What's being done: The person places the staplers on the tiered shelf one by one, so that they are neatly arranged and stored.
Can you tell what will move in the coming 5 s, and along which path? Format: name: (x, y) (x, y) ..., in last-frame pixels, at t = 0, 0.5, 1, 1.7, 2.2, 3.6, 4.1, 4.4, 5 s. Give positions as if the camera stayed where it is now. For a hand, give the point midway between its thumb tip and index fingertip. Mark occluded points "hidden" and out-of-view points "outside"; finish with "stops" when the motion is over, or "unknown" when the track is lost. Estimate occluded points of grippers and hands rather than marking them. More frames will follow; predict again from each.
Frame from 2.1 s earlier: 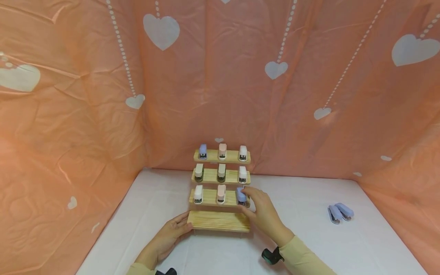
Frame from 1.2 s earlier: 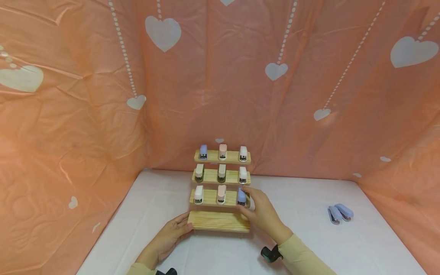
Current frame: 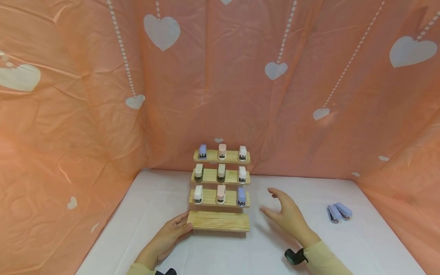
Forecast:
lavender mini stapler: (334, 213) (334, 213) (334, 213) (334, 213) (331, 212) (283, 210) (258, 215) (248, 218) (235, 222)
right hand: (262, 198) (291, 202) (313, 202) (323, 205) (321, 208) (278, 210) (253, 216) (244, 220) (229, 224)

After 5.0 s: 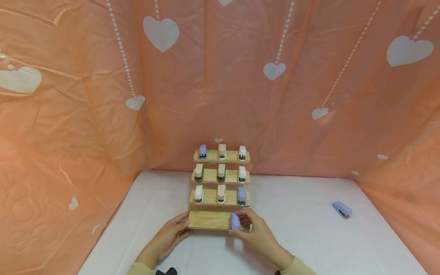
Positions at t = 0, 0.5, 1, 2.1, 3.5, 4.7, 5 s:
lavender mini stapler: (235, 222) (218, 220) (205, 217) (198, 216) stops
right hand: (229, 223) (212, 222) (199, 218) (193, 217) (226, 223) (291, 199) (302, 197)

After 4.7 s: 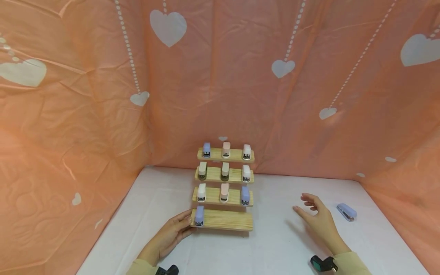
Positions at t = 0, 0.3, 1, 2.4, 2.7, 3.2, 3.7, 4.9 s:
lavender mini stapler: (347, 212) (347, 212) (347, 212) (345, 210) (343, 210) (341, 209) (336, 211) (282, 213)
right hand: (296, 201) (307, 198) (328, 197) (341, 204) (341, 205) (341, 204) (334, 205) (277, 211)

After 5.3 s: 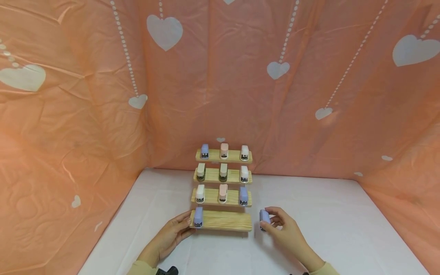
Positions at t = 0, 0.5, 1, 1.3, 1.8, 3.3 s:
lavender mini stapler: (264, 218) (246, 222) (231, 220) (225, 217) (222, 218) (222, 216)
right hand: (260, 217) (241, 222) (226, 220) (220, 217) stops

